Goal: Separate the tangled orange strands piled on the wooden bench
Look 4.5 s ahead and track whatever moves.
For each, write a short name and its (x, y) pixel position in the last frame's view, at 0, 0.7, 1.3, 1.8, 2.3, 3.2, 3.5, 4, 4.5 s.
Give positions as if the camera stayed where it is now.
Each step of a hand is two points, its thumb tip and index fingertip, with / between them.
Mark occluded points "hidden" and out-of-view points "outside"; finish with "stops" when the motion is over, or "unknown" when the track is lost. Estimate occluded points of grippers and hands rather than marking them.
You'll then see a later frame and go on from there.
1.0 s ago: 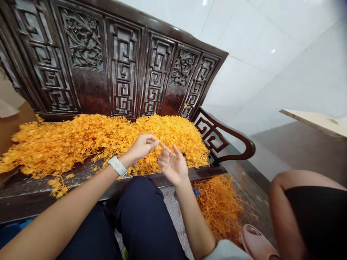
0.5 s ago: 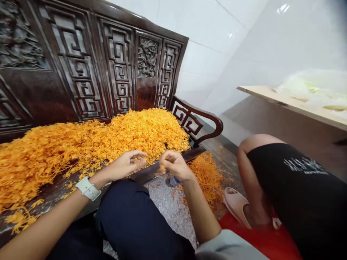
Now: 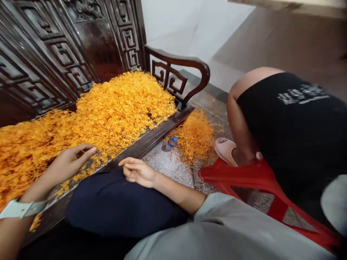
orange branching sprig: hidden hidden hidden hidden (14, 175) (89, 139) (96, 140) (99, 137) (74, 166)
left hand: (98, 150)/(97, 151) (53, 156)/(46, 155) (58, 153)/(45, 145) (57, 157)/(38, 147) (53, 152)/(38, 148) (86, 133)/(86, 144) (96, 142)/(79, 153) (100, 143)/(88, 151) (76, 142)/(62, 157)
right hand: (127, 164)/(120, 166) (71, 160)/(66, 152) (46, 121)/(52, 123) (54, 147)/(58, 147) (22, 183)/(49, 173) (79, 119)/(94, 132) (88, 112)/(109, 123) (89, 117)/(112, 121) (101, 73)/(122, 82)

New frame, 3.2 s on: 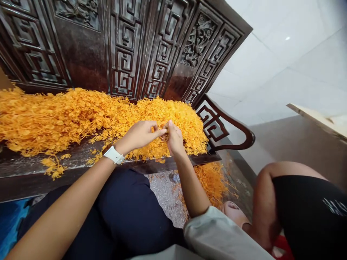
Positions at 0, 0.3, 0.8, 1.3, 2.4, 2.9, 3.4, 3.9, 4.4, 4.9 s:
orange branching sprig: (163, 136) (167, 140) (165, 138) (147, 150) (138, 125) (131, 125) (120, 110) (132, 115) (103, 100) (118, 104)
left hand: (167, 131)/(156, 138) (166, 142)/(154, 143) (165, 143)/(157, 144) (158, 134)/(144, 139) (135, 116)/(133, 124) (128, 113)/(125, 120) (118, 103)/(120, 110) (130, 116)/(129, 121) (107, 105)/(104, 111) (112, 98)/(116, 105)
right hand: (172, 119)/(166, 132) (178, 118)/(178, 132) (170, 120)/(174, 131) (191, 97)/(196, 108) (153, 113)/(150, 124) (130, 175)/(139, 178) unknown

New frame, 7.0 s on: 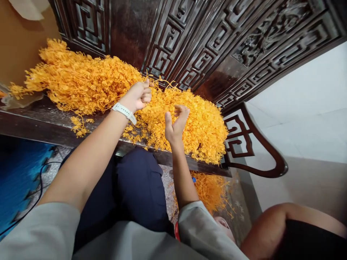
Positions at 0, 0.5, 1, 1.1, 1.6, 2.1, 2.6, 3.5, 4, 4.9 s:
orange branching sprig: (155, 87) (148, 107) (159, 88) (151, 78) (147, 74) (159, 83) (156, 84) (125, 66) (159, 81) (180, 105)
left hand: (154, 78)/(148, 84) (152, 84)/(150, 88) (155, 81)/(153, 85) (139, 72)/(140, 76) (141, 75)/(138, 77) (154, 81)/(152, 83) (151, 76)/(150, 81) (121, 69)/(120, 69) (157, 64)/(152, 77) (170, 109)/(174, 94)
right hand: (167, 114)/(172, 108) (142, 130)/(147, 139) (180, 129)/(178, 143) (182, 132)/(179, 148) (201, 109)/(197, 108) (162, 106)/(154, 109) (160, 117)/(163, 116) (169, 146)/(165, 152) (185, 118)/(180, 114) (206, 109)/(205, 110)

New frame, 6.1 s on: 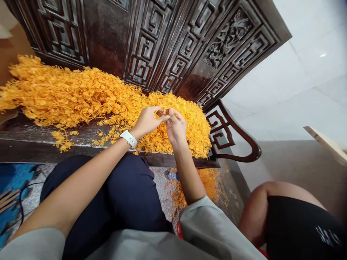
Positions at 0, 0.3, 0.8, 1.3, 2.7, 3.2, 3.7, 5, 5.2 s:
orange branching sprig: (164, 114) (166, 120) (160, 112) (163, 116) (165, 117) (151, 115) (140, 92) (123, 91) (130, 108)
left hand: (169, 118)/(165, 117) (168, 122)/(165, 124) (162, 114)/(157, 107) (164, 115)/(161, 119) (167, 113)/(162, 115) (157, 94)/(157, 107) (131, 80)/(145, 91) (118, 70)/(127, 88) (124, 75)/(134, 91)
right hand: (170, 110)/(168, 110) (173, 109)/(168, 109) (169, 115)/(171, 111) (161, 119)/(161, 116) (173, 122)/(170, 121) (239, 135)/(213, 129) (149, 137)/(151, 124) (137, 133)/(145, 124) (134, 137)/(136, 142)

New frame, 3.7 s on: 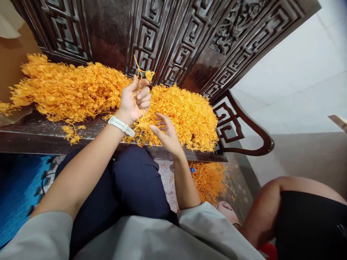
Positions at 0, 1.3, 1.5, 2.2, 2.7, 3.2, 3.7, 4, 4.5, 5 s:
orange branching sprig: (141, 83) (125, 83) (131, 100) (138, 115) (129, 98) (151, 103) (159, 99) (146, 102) (123, 105) (110, 92)
left hand: (132, 71)/(146, 81) (119, 61)/(128, 80) (125, 67)/(135, 83) (128, 62)/(140, 81) (112, 64)/(120, 77) (136, 64)/(142, 83) (161, 83)/(156, 102) (155, 77)/(149, 95) (112, 64)/(121, 75) (88, 53)/(103, 64)
right hand: (151, 128)/(154, 116) (139, 125)/(147, 116) (136, 128)/(138, 133) (138, 151)/(144, 156) (146, 191)/(147, 189) (176, 108)/(168, 109) (164, 105)/(163, 114) unknown

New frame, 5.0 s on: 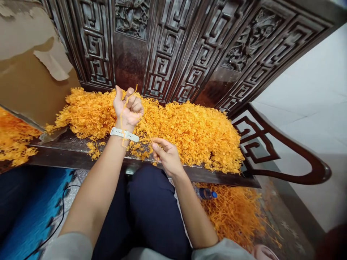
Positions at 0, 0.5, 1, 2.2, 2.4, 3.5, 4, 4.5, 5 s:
orange branching sprig: (130, 116) (105, 98) (145, 119) (243, 182) (334, 203) hidden hidden hidden hidden
orange leafy sprig: hidden hidden hidden hidden hidden hidden (143, 114) (140, 113) (140, 137)
left hand: (115, 86)/(126, 94) (96, 93)/(101, 96) (137, 96)/(142, 103) (167, 126)/(167, 130) (149, 123)/(145, 125) (128, 114)/(132, 111) (132, 114)/(130, 106) (132, 112)/(130, 108) (127, 112)/(126, 105)
right hand: (153, 145)/(151, 142) (169, 165)/(161, 164) (155, 137)/(154, 141) (226, 163)/(223, 168) (248, 172)/(250, 173) (132, 124)/(137, 121) (143, 114)/(146, 120) (150, 110)/(152, 114) (149, 127)/(150, 133)

